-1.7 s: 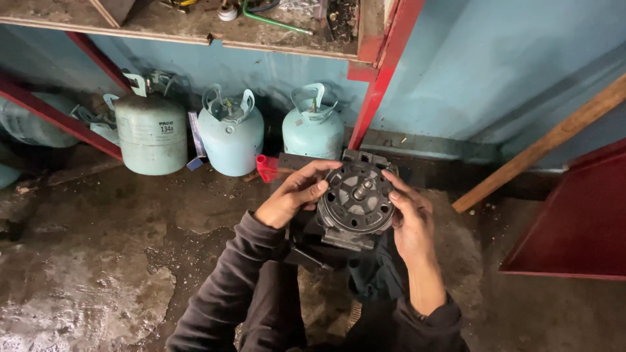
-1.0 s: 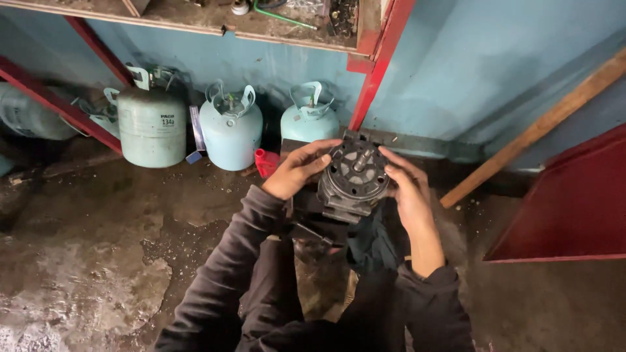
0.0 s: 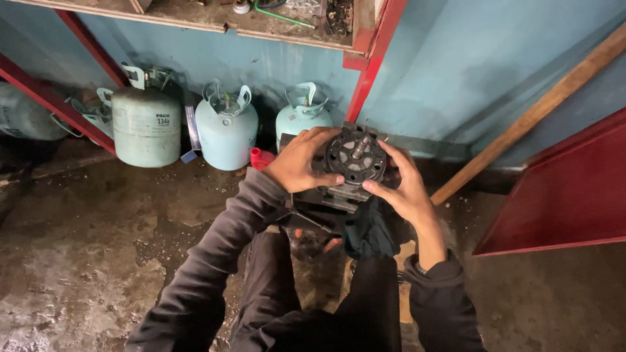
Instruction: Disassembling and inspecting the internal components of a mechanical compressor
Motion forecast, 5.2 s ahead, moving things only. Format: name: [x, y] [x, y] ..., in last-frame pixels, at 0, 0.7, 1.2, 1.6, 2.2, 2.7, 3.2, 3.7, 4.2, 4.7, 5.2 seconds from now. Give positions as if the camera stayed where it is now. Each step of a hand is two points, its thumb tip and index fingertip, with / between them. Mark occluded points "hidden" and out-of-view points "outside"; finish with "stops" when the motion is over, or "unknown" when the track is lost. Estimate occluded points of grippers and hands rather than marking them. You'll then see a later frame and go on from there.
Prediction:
round perforated gasket plate: [356, 157] [360, 147] [363, 141] [364, 136] [363, 143] [363, 136] [368, 136] [368, 128] [378, 122] [365, 136] [366, 135]
left hand: [343, 185]/[341, 128] [349, 175]/[344, 117] [342, 147]/[344, 117] [336, 150]/[337, 137] [333, 137]/[337, 137] [335, 140]/[335, 140] [339, 147]/[335, 147] [336, 142]/[336, 147] [324, 126]/[326, 133] [360, 145]/[352, 135] [354, 144]/[345, 139]
right hand: [361, 186]/[379, 142] [367, 177]/[388, 127] [371, 177]/[391, 124] [392, 153]/[398, 127] [390, 140]/[395, 123] [391, 142]/[396, 127] [389, 146]/[389, 136] [391, 150]/[390, 145] [404, 141]/[404, 144] [393, 153]/[397, 154] [386, 150]/[390, 146]

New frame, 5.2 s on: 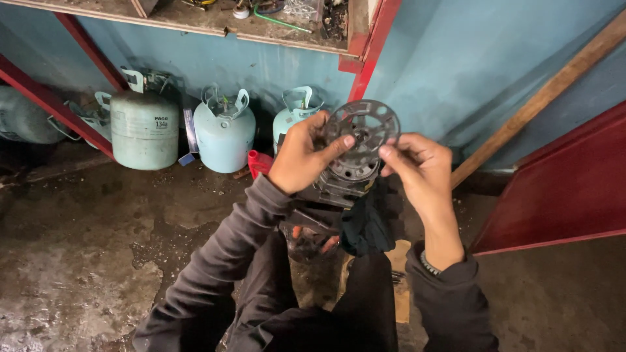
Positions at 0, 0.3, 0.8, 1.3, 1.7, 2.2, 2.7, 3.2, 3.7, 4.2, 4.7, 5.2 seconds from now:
round perforated gasket plate: [363, 133] [373, 119] [365, 126] [365, 121] [366, 124] [364, 129] [362, 130] [362, 131] [360, 133] [357, 136] [356, 145] [353, 153]
left hand: [352, 142]/[342, 138] [346, 111]/[349, 95] [333, 128]/[334, 116] [332, 131]/[332, 117] [334, 132]/[335, 125] [328, 124]/[332, 123] [329, 123]/[331, 126] [331, 121]/[332, 123] [333, 114]/[337, 114] [333, 116]/[338, 115] [338, 124]/[340, 121] [339, 132]/[344, 126]
right hand: [383, 148]/[386, 144] [401, 138]/[390, 133] [403, 134]/[402, 121] [391, 147]/[398, 117] [396, 141]/[402, 118] [394, 144]/[399, 123] [392, 145]/[395, 127] [389, 147]/[391, 128] [380, 155]/[382, 138] [377, 158]/[379, 136] [378, 162]/[386, 133] [371, 170]/[380, 139]

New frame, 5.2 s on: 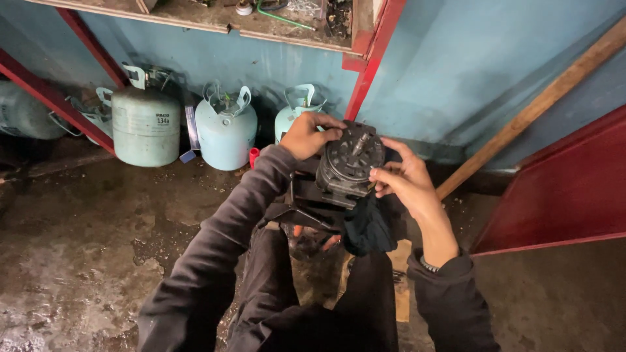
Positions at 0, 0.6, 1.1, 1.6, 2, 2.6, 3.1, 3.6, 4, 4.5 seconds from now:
left hand: [342, 133]/[347, 127] [337, 136]/[341, 132] [334, 139]/[336, 137] [336, 147]/[333, 142] [338, 149]/[332, 144] [341, 149]/[330, 146] [337, 149]/[332, 144] [334, 148]/[332, 142] [330, 152]/[330, 139] [330, 154]/[337, 135]
right hand: [373, 172]/[383, 141] [375, 171]/[384, 145] [382, 159]/[386, 140] [385, 155]/[388, 145] [383, 156]/[385, 147] [382, 159]/[385, 149] [381, 159]/[384, 150] stops

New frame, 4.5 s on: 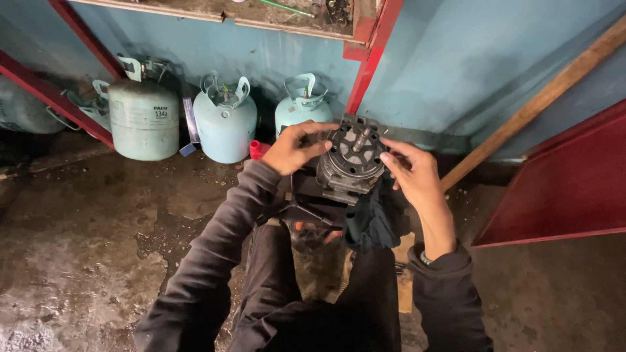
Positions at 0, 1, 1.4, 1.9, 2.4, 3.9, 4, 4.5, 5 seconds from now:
dark rag with yellow pattern: [370, 221] [370, 221] [370, 221] [370, 221] [370, 221] [370, 221] [352, 221] [408, 234] [311, 251]
left hand: [331, 147]/[337, 127] [340, 166]/[341, 131] [336, 163]/[336, 121] [341, 201]/[340, 126] [344, 201]/[336, 126] [354, 191]/[340, 120] [354, 192]/[343, 121] [351, 193]/[344, 126] [345, 186]/[344, 127]
right hand: [383, 156]/[383, 143] [365, 183]/[379, 146] [366, 178]/[384, 140] [337, 195]/[367, 153] [341, 193]/[367, 153] [357, 193]/[369, 171] [353, 207]/[358, 189] [453, 207]/[452, 200] [349, 193]/[345, 184]

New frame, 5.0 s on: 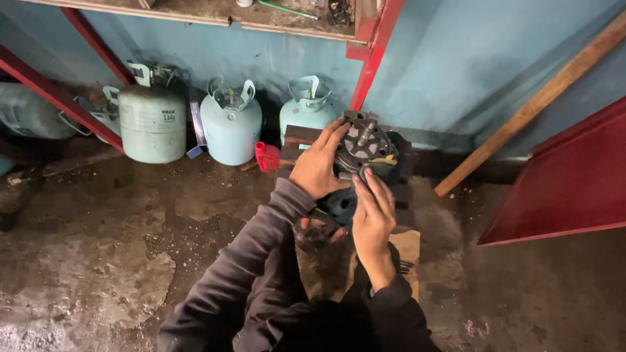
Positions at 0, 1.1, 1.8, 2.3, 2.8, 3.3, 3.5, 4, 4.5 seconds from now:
dark rag with yellow pattern: [345, 201] [352, 206] [361, 200] [362, 200] [357, 206] [340, 213] [335, 208] [302, 215] [303, 207]
left hand: [352, 181]/[350, 123] [350, 185]/[349, 124] [346, 184]/[354, 121] [339, 177]/[355, 120] [326, 163]/[324, 120] [323, 181]/[320, 167] [317, 162]/[308, 151] [325, 166]/[322, 144] [336, 195]/[328, 169]
right hand: [357, 186]/[353, 177] [364, 188]/[384, 167] [362, 196]/[370, 181] [355, 192]/[361, 179] [347, 206]/[350, 198] [363, 205]/[362, 192] [363, 183]/[375, 172] [357, 175]/[370, 162] [360, 177]/[373, 164]

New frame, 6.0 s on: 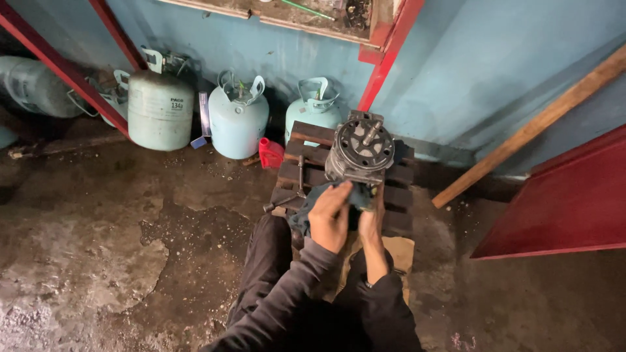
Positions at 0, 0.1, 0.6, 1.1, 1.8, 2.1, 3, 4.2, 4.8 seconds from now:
metal compressor body: [360, 153] [360, 154] [363, 158] stops
round perforated gasket plate: [366, 142] [365, 143] [367, 147] [367, 149] stops
dark rag with yellow pattern: [318, 200] [316, 204] [329, 201] [348, 205] [363, 207] [357, 213] [345, 213] [394, 178] [364, 205]
left hand: [346, 198]/[352, 183] [343, 195]/[346, 179] [355, 209]/[366, 198] [347, 207]/[356, 194] [354, 224]/[360, 209] [344, 216]/[346, 200] [364, 169]/[357, 128] [363, 164]/[353, 123] [363, 164]/[351, 124]
right hand: [371, 187]/[376, 169] [374, 185]/[377, 169] [381, 191]/[379, 179] [388, 195]/[388, 182] [394, 196]/[399, 190] [385, 207]/[381, 193] [381, 198]/[381, 191] [455, 131]/[450, 127] [390, 174]/[387, 172]

